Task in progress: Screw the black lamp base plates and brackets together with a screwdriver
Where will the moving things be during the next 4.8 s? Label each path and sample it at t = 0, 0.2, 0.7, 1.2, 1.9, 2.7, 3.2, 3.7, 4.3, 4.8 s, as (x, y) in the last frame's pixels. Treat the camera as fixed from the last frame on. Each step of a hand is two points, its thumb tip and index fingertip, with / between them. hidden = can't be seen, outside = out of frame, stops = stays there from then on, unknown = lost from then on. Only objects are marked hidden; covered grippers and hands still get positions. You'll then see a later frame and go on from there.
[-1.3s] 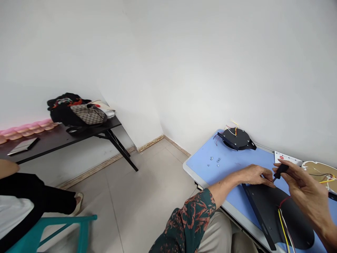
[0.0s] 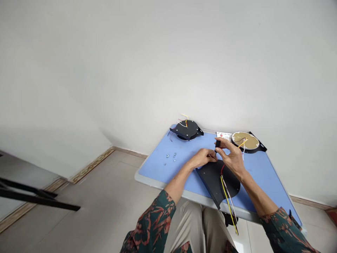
black-handled screwdriver: (217, 146) (218, 146) (218, 146) (230, 143) (245, 142) (253, 143) (248, 180) (247, 178) outside (264, 239)
black lamp base plate with bracket: (219, 181) (219, 181) (219, 181) (220, 180) (221, 180) (221, 180) (219, 178) (218, 178) (223, 188) (226, 189)
left hand: (216, 161)/(216, 161) (216, 162)/(216, 161) (218, 163)/(215, 160) (219, 162)/(214, 160) (181, 153)/(179, 154) (169, 156)/(171, 156) (200, 178)/(195, 175) (208, 176)/(200, 169) (216, 190)/(203, 180) (203, 196)/(204, 185)
right hand: (217, 148)/(215, 139) (217, 147)/(216, 138) (216, 147)/(217, 138) (230, 142)/(236, 134) (242, 142)/(251, 134) (259, 140)/(263, 135) (239, 179)/(241, 184) (236, 178)/(241, 180) (242, 213)/(237, 222) (248, 208)/(254, 216)

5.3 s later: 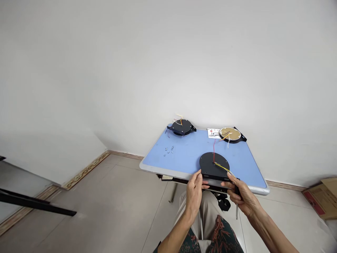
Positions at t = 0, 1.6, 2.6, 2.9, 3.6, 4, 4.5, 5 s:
black-handled screwdriver: (237, 200) hidden (246, 172) (247, 157) (248, 126) (247, 135) (231, 139) (238, 139)
black lamp base plate with bracket: (214, 167) hidden (224, 147) (227, 135) (234, 109) (234, 114) (221, 118) (229, 115)
gold lamp disc with wires: hidden (212, 174) (210, 162) (208, 139) (214, 128) (215, 129) (208, 131) (214, 131)
left hand: (202, 173)/(202, 170) (215, 186)/(202, 163) (207, 165)/(198, 153) (206, 143)/(200, 135) (210, 133)/(205, 126) (212, 133)/(207, 126) (203, 133)/(202, 129) (212, 126)/(213, 128)

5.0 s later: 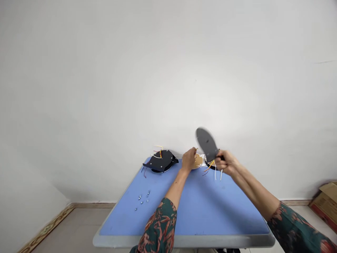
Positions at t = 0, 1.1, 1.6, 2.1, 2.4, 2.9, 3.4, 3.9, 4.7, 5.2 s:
black-handled screwdriver: (222, 169) (209, 171) (215, 174) (215, 183) (219, 186) (219, 186) (216, 189) (216, 186) (225, 193) (226, 179)
black lamp base plate with bracket: (207, 143) (198, 155) (195, 157) stops
gold lamp disc with wires: (197, 161) (188, 163) stops
black lamp base plate with screws and wires: (161, 160) (161, 160) (161, 160) (161, 160) (161, 160) (161, 160) (162, 159) (160, 159) (199, 203) (199, 198)
left hand: (194, 154)/(196, 156) (180, 150)/(181, 151) (180, 166)/(181, 166) (185, 174)/(192, 167) (189, 171)/(188, 161) (190, 168)/(189, 160) (158, 170)/(160, 167) (154, 166)/(154, 170) (188, 223)/(189, 227) (179, 214)/(192, 213)
right hand: (215, 156)/(222, 155) (203, 160)/(205, 159) (201, 158)/(203, 162) (202, 169)/(203, 174) (208, 172)/(206, 175) (209, 171)/(208, 173) (204, 174)/(204, 176) (204, 174)/(204, 176) (213, 194)/(214, 193) (227, 170)/(224, 175)

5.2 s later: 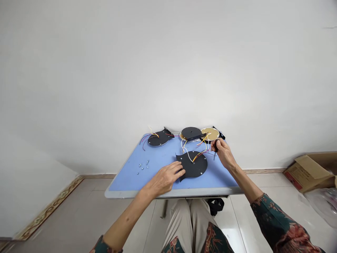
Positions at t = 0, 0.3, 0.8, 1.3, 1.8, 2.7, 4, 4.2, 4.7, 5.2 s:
black-handled screwdriver: (216, 148) (209, 144) (208, 145) (207, 145) (204, 145) (204, 147) (206, 147) (204, 146) (202, 144) (200, 142)
left hand: (175, 174)/(186, 174) (197, 165)/(206, 157) (201, 162)/(205, 157) (200, 163)/(204, 157) (200, 160)/(204, 159) (206, 156)/(205, 157) (206, 158)/(205, 159) (204, 160)/(206, 160) (184, 154)/(185, 156) (145, 165)/(147, 165)
right hand: (217, 140)/(215, 145) (213, 138)/(208, 142) (211, 139)/(207, 144) (210, 140)/(205, 145) (200, 146)/(201, 141) (202, 144)/(200, 143) (203, 145)/(199, 140) (202, 146)/(203, 140) outside (205, 192)/(190, 186)

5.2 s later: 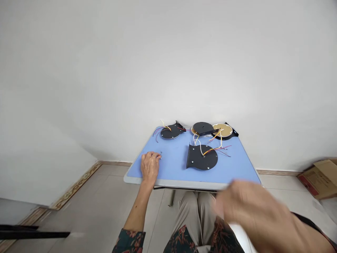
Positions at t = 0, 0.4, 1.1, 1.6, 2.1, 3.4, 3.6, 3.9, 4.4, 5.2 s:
left hand: (159, 156)/(160, 156) (191, 141)/(194, 139) (204, 145)/(207, 146) (204, 145)/(207, 146) (207, 144)/(208, 146) stops
right hand: (228, 185)/(214, 177) (214, 129)/(213, 126) (210, 133)/(207, 130) (210, 133)/(205, 131) (207, 133)/(205, 130) (209, 133)/(207, 131) (212, 133)/(207, 129) (208, 133)/(208, 130) (210, 132)/(209, 129) (213, 134)/(207, 126)

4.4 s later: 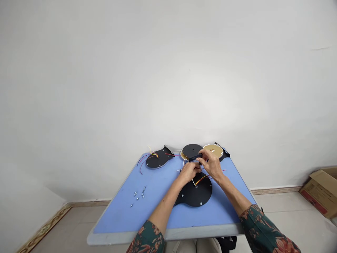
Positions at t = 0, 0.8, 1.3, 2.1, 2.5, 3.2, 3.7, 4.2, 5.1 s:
black-handled screwdriver: (201, 159) (199, 157) (202, 158) (212, 152) (218, 149) (188, 161) (187, 163) (190, 161) (191, 161)
left hand: (199, 170)/(201, 172) (200, 170)/(201, 170) (199, 171)/(202, 171) (203, 170)/(201, 169) (186, 167)/(187, 169) (139, 192)/(143, 191) (182, 192)/(179, 179) (178, 186)/(183, 177) (178, 182)/(186, 174)

